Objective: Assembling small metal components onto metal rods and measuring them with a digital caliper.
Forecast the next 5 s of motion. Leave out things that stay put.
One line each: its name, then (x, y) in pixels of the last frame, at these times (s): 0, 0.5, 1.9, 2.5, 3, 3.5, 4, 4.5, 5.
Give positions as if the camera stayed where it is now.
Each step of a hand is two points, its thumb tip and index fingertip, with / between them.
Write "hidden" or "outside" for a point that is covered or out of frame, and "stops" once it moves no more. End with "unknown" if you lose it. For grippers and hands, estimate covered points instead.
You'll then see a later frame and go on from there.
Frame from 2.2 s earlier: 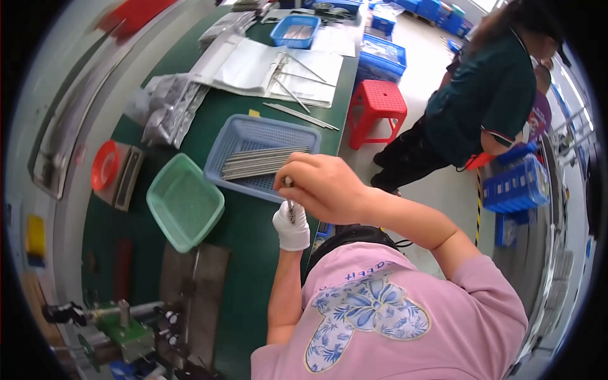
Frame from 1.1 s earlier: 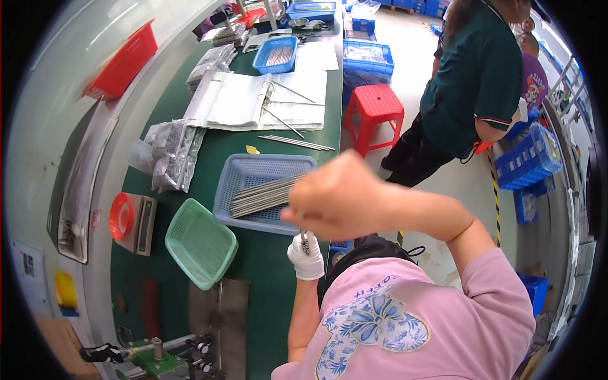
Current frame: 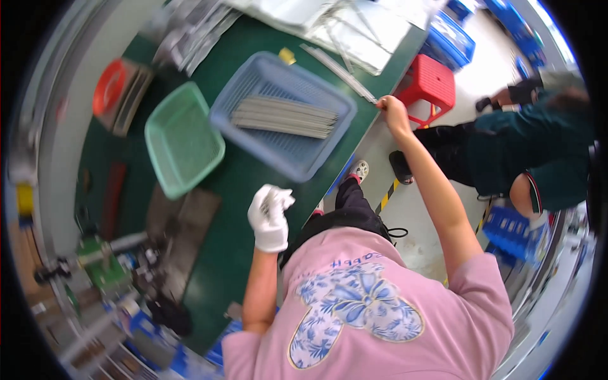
bundle of metal rods: (273, 205) (292, 206) (300, 201) (303, 198) (305, 197) stops
small brass and steel part: hidden (292, 203) (295, 204) (313, 195) (301, 195) (302, 202) (308, 198) stops
thin metal rod: (346, 76) (292, 115) hidden hidden hidden hidden hidden hidden hidden
left hand: (276, 192)/(282, 192) (299, 199)/(299, 191) (308, 198)/(302, 192) (311, 191)/(305, 197) (313, 192)/(304, 195) (315, 192)/(306, 193) stops
right hand: (385, 98)/(377, 107) (295, 208)/(281, 197) (299, 208)/(287, 202) (308, 200)/(300, 193) (302, 201)/(293, 193) (303, 203)/(292, 199) (308, 203)/(300, 198) stops

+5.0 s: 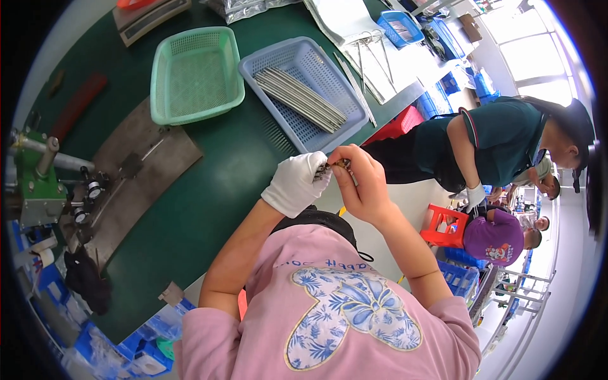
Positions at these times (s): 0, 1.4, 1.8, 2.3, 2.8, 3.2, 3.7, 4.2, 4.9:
bundle of metal rods: (320, 172) (322, 174) (320, 170) (304, 181) (293, 190) (295, 184) (286, 190) (295, 173) (301, 177)
small brass and steel part: (342, 163) (340, 174) (341, 164) (331, 172) (317, 187) (322, 178) (312, 190) (337, 162) (328, 170)
left hand: (330, 169)/(321, 167) (330, 178)/(324, 170) (333, 172)/(324, 163) (318, 178)/(315, 175) (310, 187)/(305, 182) (312, 181)/(306, 177) (303, 185)/(301, 181) (309, 174)/(307, 171) (312, 175)/(314, 169)
right hand: (336, 169)/(334, 160) (336, 175)/(333, 169) (338, 169)/(336, 160) (331, 176)/(331, 167) (319, 189)/(316, 179) (319, 186)/(319, 174) (312, 195)/(312, 184) (331, 170)/(328, 160) (325, 174)/(322, 166)

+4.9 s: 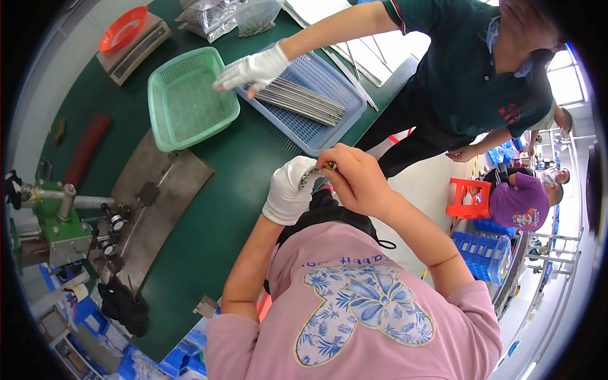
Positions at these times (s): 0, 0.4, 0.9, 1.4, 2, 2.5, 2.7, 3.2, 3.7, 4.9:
bundle of metal rods: (308, 177) (307, 176) (301, 185) (288, 185) (279, 173) (288, 179) (290, 172) (291, 163) (311, 162) hidden
small brass and steel part: (330, 165) (329, 165) hidden hidden hidden hidden hidden (350, 135) (333, 144) (335, 152)
thin metal rod: hidden hidden hidden (381, 166) (439, 100) (366, 80) (354, 83) stops
left hand: (318, 173)/(319, 167) (318, 173)/(319, 167) (314, 183)/(314, 177) (302, 182)/(300, 173) (262, 149)/(271, 168) (265, 155)/(276, 172) (274, 150)/(282, 161) (300, 153)/(301, 148) (323, 153)/(319, 146) unknown
right hand: (328, 170)/(323, 163) (328, 172)/(325, 163) (315, 186)/(330, 187) (314, 186)/(326, 180) (414, 143)/(407, 149) (353, 121)/(350, 127) (367, 143)/(358, 152) (348, 140)/(345, 129) (334, 149)/(329, 139) (334, 151)/(330, 147)

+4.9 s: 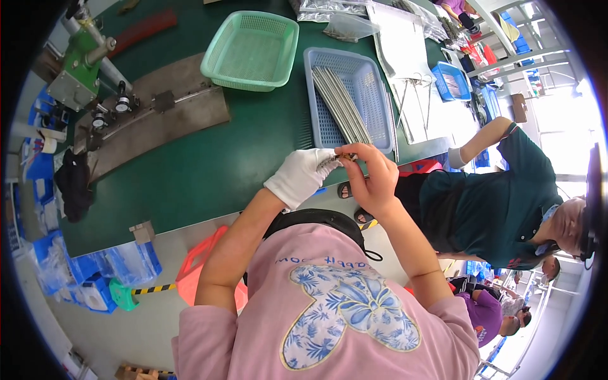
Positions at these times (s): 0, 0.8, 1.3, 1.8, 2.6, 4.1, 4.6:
right hand: (348, 157)/(347, 149) (343, 155)/(342, 145) (338, 160)/(341, 151) (340, 159)/(344, 149) (346, 160)/(347, 149) (345, 147)/(347, 136) (374, 163)/(381, 174)

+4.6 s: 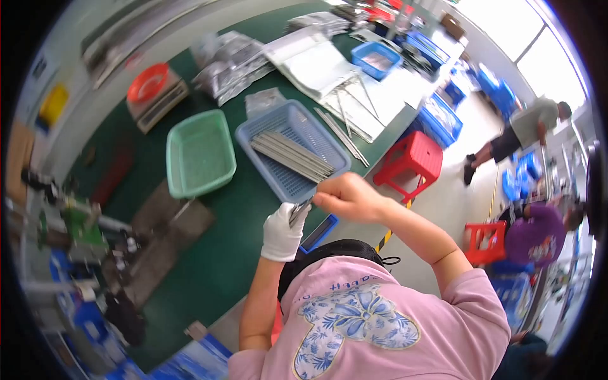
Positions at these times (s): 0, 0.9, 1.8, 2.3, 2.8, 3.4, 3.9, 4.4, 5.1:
bundle of metal rods: (296, 212) (266, 219) (288, 214) (293, 212) (295, 211) (296, 201) (296, 204) stops
small brass and steel part: hidden hidden (295, 206) (288, 210) (289, 212) (293, 192) (294, 200) (294, 193) (299, 192)
thin metal rod: (306, 203) (349, 152) (329, 138) (329, 138) (329, 138) hidden hidden hidden hidden
left hand: (307, 209)/(296, 215) (254, 196)/(257, 215) (295, 205)/(294, 203) (299, 206)/(297, 203) (300, 204)/(297, 205) (301, 197)/(297, 199) (300, 199)/(297, 200) (302, 198)/(297, 201) (304, 199)/(299, 206)
right hand: (319, 200)/(333, 202) (376, 175)/(369, 181) (301, 208)/(290, 197) (290, 212)/(282, 206) (290, 214)/(282, 207) (293, 197)/(285, 190) (295, 201)/(288, 196) (295, 196)/(288, 189) (298, 195)/(292, 188)

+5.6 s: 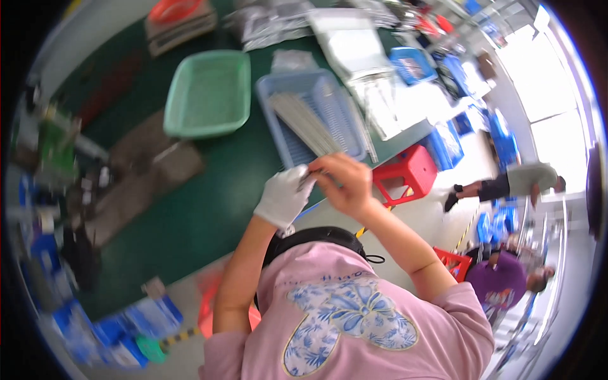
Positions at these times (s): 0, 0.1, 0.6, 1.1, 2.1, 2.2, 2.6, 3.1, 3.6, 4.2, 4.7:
bundle of metal rods: (303, 181) (300, 181) hidden hidden hidden hidden hidden (300, 183) (313, 186) (320, 188) (324, 186)
small brass and steel part: hidden hidden hidden hidden hidden hidden hidden (353, 177) (331, 168) (335, 180) (338, 175)
left hand: (312, 180)/(305, 179) (307, 187)/(308, 182) (274, 113)/(278, 117) (228, 192)/(229, 186) (293, 148)/(289, 150) (300, 145)/(294, 148) (270, 145)/(264, 152) (313, 174)/(310, 184) (323, 180)/(322, 181) (331, 186)/(329, 180) (333, 183)/(329, 180)
right hand: (317, 177)/(315, 167) (314, 187)/(311, 173) (315, 204)/(316, 204) (284, 202)/(287, 206) (354, 196)/(349, 197) (356, 199)/(352, 201) (325, 206)/(329, 200) (346, 186)/(349, 175) (325, 177)/(326, 165) (330, 183)/(332, 174) (333, 178)/(333, 169)

